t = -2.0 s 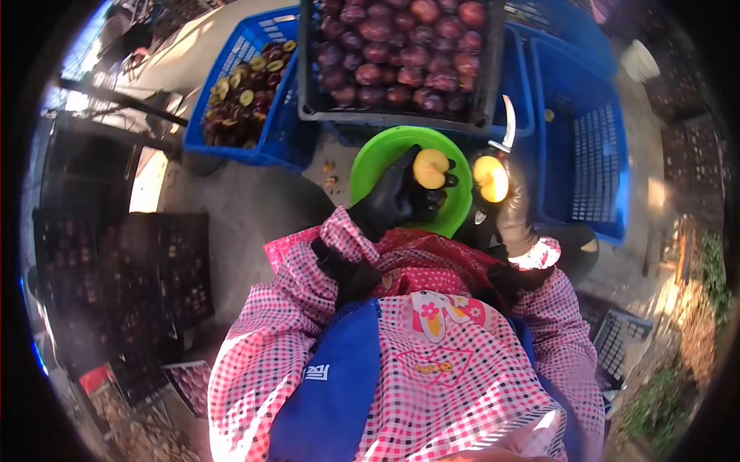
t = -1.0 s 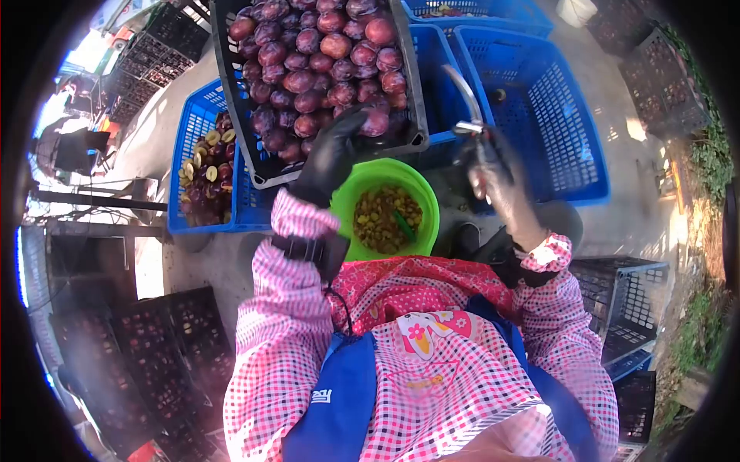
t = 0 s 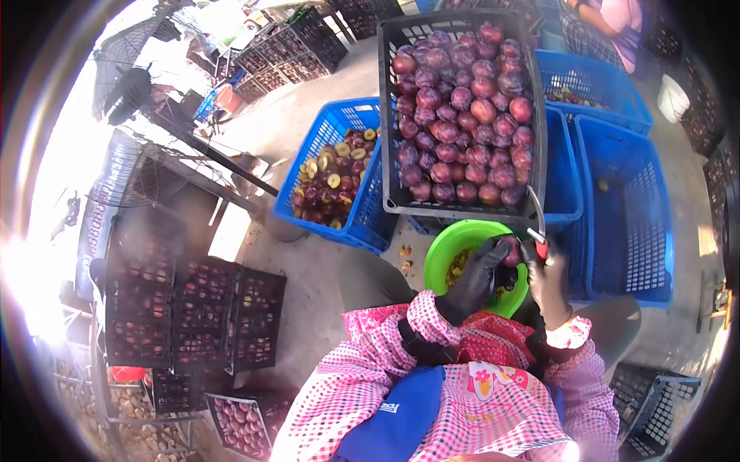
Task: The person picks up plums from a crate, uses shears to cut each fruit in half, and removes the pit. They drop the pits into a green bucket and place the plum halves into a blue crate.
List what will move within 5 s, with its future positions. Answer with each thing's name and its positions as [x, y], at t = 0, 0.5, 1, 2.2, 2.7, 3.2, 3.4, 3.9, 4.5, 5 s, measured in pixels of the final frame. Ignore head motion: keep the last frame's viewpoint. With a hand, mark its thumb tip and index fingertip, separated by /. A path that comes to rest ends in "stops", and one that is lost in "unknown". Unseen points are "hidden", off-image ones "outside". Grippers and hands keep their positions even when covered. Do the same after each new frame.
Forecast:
red-handled curved knife: [539, 229] [531, 233] [507, 252] [510, 253] [510, 249] [531, 237] [523, 238] [496, 291] [529, 236] [614, 201]
purple plum: [509, 249] [486, 222] [492, 236] [507, 244] [507, 242] [503, 250] [514, 259] [506, 273] [496, 288] [384, 202]
left hand: [505, 248]/[518, 246] [471, 216]/[493, 220] [481, 233]/[492, 221] [504, 243]/[510, 231] [507, 245]/[509, 228] [487, 235]/[506, 237] [499, 250]/[514, 240] [502, 263]/[514, 248] [513, 266]/[523, 259] [388, 165]/[391, 161]
right hand: [523, 247]/[529, 241] [530, 258]/[529, 257] [509, 271]/[515, 270] [509, 273]/[515, 267] [510, 273]/[516, 268] [509, 268]/[526, 252] [502, 271]/[520, 254] [506, 302]/[517, 278] [520, 267]/[522, 248] [596, 218]/[598, 215]

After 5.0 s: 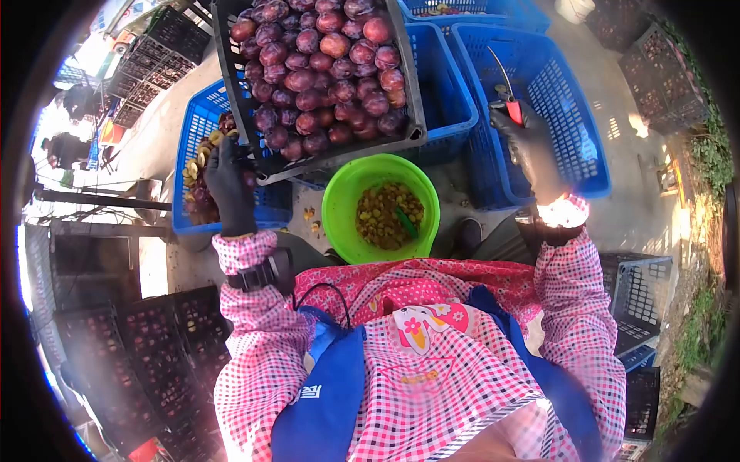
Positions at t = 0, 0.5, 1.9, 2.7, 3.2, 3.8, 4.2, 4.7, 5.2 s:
red-handled curved knife: [509, 95] [462, 97] [500, 108] [441, 172] [415, 159] [402, 175] [408, 168] [395, 179] [399, 181]
purple plum: hidden hidden hidden [399, 170] [392, 171] [398, 186] [381, 163] [386, 171] [389, 173]
left hand: [232, 141]/[238, 135] [355, 122]/[349, 107] [396, 86]/[390, 86] [381, 159]/[404, 163] [363, 165]/[389, 159] [379, 176]/[402, 174] [378, 170]/[377, 145] [386, 181]/[388, 161] [390, 178]/[385, 155]
right hand: [491, 118]/[493, 114] [452, 123]/[454, 119] [482, 124]/[482, 111] [426, 194]/[426, 189] [428, 181]/[430, 184] [409, 200]/[420, 196] [419, 193]/[422, 200] [405, 201]/[414, 197] [404, 205]/[408, 196]

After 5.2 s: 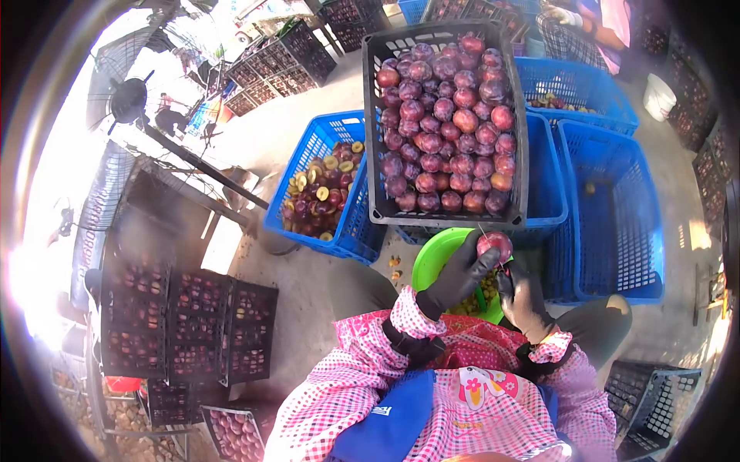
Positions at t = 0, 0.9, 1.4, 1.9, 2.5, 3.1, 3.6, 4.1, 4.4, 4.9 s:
red-handled curved knife: [497, 256] [494, 260] [506, 249] [470, 299] [501, 237] [620, 203] [593, 210] [536, 239] [508, 244] [503, 245]
purple plum: [494, 247] [490, 241] [495, 265] [485, 278] [474, 293] hidden hidden hidden hidden hidden
plum half: hidden hidden hidden hidden [481, 262] [544, 221] [589, 187] [582, 194] stops
purple plum: hidden hidden hidden hidden hidden hidden [480, 172] [480, 244] [484, 251] [492, 259]
left hand: [496, 252]/[493, 231] [493, 252]/[483, 229] [476, 252]/[495, 251] [483, 280]/[494, 289] [473, 249]/[495, 255] [432, 172]/[413, 154] [475, 169]/[474, 162] [463, 234]/[491, 240] [462, 236]/[492, 243] [480, 245]/[497, 246]
right hand: [496, 277]/[501, 270] [497, 269]/[494, 279] [479, 279]/[497, 251] [480, 314]/[488, 283] [489, 270]/[500, 245] [599, 212]/[613, 205] [579, 220]/[578, 220] [534, 253]/[523, 252] [511, 262]/[512, 260] [502, 266]/[511, 265]

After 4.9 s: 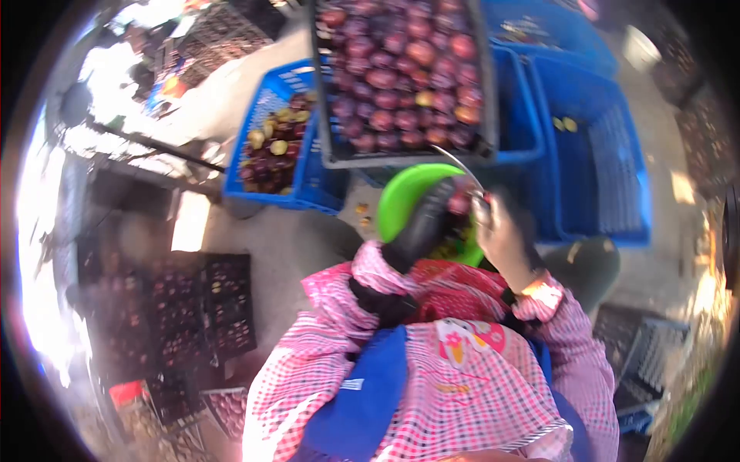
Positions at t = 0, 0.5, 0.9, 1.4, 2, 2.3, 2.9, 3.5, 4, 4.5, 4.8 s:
red-handled curved knife: [472, 180] [480, 179] [476, 188] [459, 208] [461, 207] [457, 207] [494, 178] [445, 262] [485, 180] [471, 176] [521, 165]
purple plum: [461, 196] [463, 212] [451, 192] [447, 189] [454, 196] [449, 195] [440, 189] [455, 202] [466, 211] [445, 234] [399, 210]
plum half: hidden hidden hidden hidden hidden hidden hidden hidden hidden [445, 204] [502, 190]
left hand: [445, 182]/[466, 182] [456, 176]/[475, 203] [442, 188]/[453, 179] [444, 192]/[447, 177] [456, 202]/[456, 179] [455, 203]/[450, 175] [435, 191]/[447, 185] [459, 220]/[477, 232] [447, 200]/[470, 207] [469, 245]/[456, 199] [380, 170]/[400, 174]
right hand: [473, 204]/[483, 202] [473, 201]/[473, 191] [478, 216]/[482, 214] [463, 228]/[469, 228] [463, 229]/[466, 215] [462, 230]/[462, 221] [465, 211]/[481, 193] [460, 277]/[464, 251] [452, 217]/[469, 192] [455, 209]/[466, 181] [495, 184]/[502, 171]

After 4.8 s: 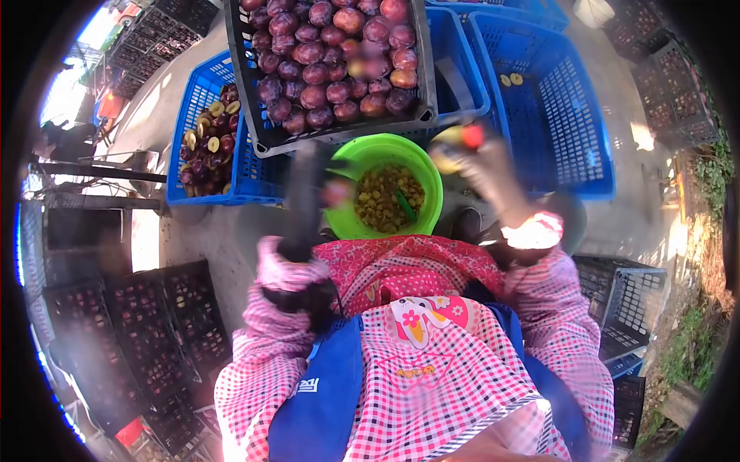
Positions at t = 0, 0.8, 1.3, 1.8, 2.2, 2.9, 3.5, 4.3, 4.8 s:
red-handled curved knife: [465, 125] [446, 111] [397, 165] [400, 165] [395, 166] [397, 166] [402, 146] [427, 127] [445, 147]
plum half: [446, 154] [535, 158] stops
purple plum: hidden [378, 117] [381, 150] [385, 151] [389, 156] [390, 155] [404, 176] [392, 181] [358, 198]
plum half: hidden hidden hidden hidden hidden hidden hidden [424, 172] [435, 154]
left hand: [307, 152]/[332, 152] [354, 114]/[380, 102] [366, 148]/[386, 136] [378, 152]/[386, 134] [366, 145]/[396, 140] [375, 160]/[391, 148] [381, 167]/[393, 157] [392, 156]/[403, 189] [335, 151]/[362, 160]
right hand: [437, 149]/[444, 133] [450, 138]/[448, 135] [403, 194]/[415, 187] [404, 193]/[416, 188] [400, 190]/[411, 182] [401, 195]/[411, 188] [393, 192]/[412, 154] [429, 145]/[408, 148] [425, 171]/[436, 162]

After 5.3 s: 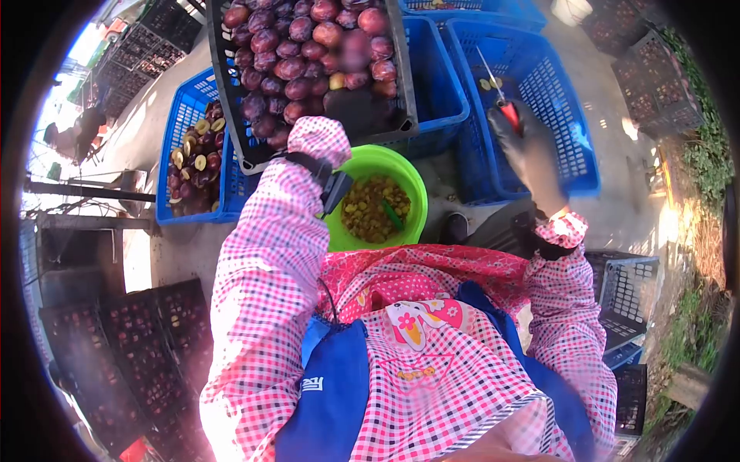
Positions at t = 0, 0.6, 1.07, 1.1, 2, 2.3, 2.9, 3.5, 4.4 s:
red-handled curved knife: [499, 95] [407, 138] [384, 157] [385, 157] [386, 174] [385, 179] [388, 184] [387, 184] [383, 178]
plum half: [450, 154] [497, 143] stops
purple plum: hidden [381, 163] [378, 173] [379, 173] [372, 167] [367, 167] [378, 179] [376, 172] [403, 196]
left hand: [380, 115]/[374, 107] [359, 150]/[389, 151] [352, 171]/[380, 162] [353, 171]/[381, 162] [368, 175]/[372, 152] [361, 173]/[367, 153] [385, 188]/[381, 160] [367, 176]/[375, 160] [398, 191]/[405, 192]
right hand: [489, 116]/[505, 106] [410, 165]/[410, 167] [395, 187]/[406, 183] [395, 187]/[406, 184] [396, 199]/[405, 192] [395, 205]/[402, 198] [394, 209]/[399, 197] [391, 208]/[396, 196] [386, 206]/[402, 178]

